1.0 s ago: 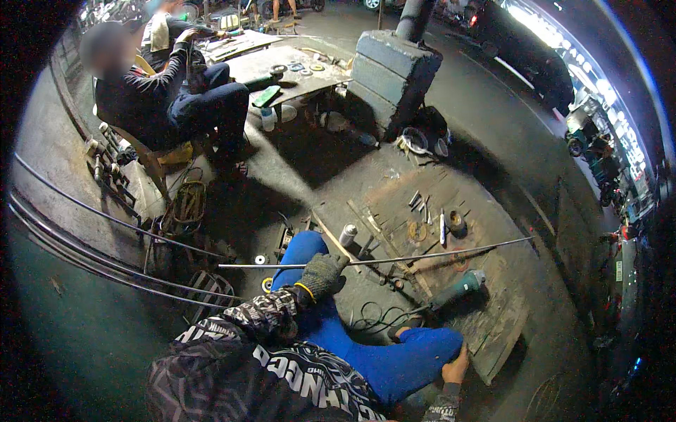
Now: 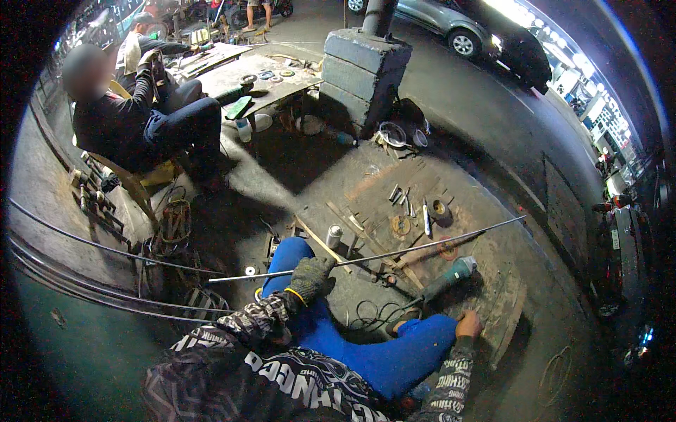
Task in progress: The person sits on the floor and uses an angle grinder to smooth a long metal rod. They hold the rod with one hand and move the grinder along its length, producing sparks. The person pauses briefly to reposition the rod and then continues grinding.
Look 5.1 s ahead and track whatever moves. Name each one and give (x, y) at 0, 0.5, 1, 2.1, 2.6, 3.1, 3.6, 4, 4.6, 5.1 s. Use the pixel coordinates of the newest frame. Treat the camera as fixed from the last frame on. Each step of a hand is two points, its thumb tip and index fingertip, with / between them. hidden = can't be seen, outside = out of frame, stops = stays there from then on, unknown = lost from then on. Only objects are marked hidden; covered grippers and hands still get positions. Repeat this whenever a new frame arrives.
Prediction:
right hand: (463, 320)/(461, 317) (453, 340)/(460, 326) (467, 328)/(468, 322) (470, 325)/(471, 316) (468, 315)/(468, 311) (457, 341)/(462, 324) (461, 330)/(457, 323) (460, 312)/(458, 307) (452, 344)/(457, 326) (461, 319)/(463, 305)

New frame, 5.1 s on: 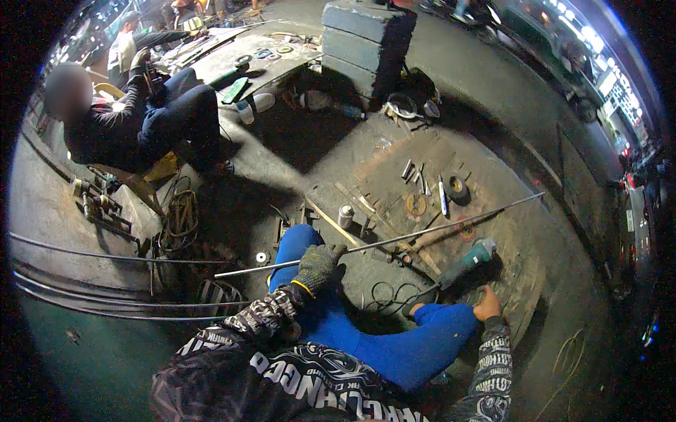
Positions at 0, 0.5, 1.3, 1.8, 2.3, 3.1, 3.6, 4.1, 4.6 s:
left hand: (342, 267)/(342, 249) (346, 266)/(347, 247) (340, 265)/(340, 247) (341, 260)/(342, 242) (348, 264)/(348, 245) (346, 267)/(347, 249) (349, 265)/(351, 247) (350, 266)/(350, 250) (351, 269)/(355, 254)
right hand: (478, 303)/(480, 288) (473, 310)/(475, 299) (474, 313)/(472, 293) (473, 295)/(470, 285) (474, 307)/(473, 295) (468, 307)/(475, 291) (475, 298)/(474, 293) (470, 325)/(474, 306) (487, 310)/(490, 300)

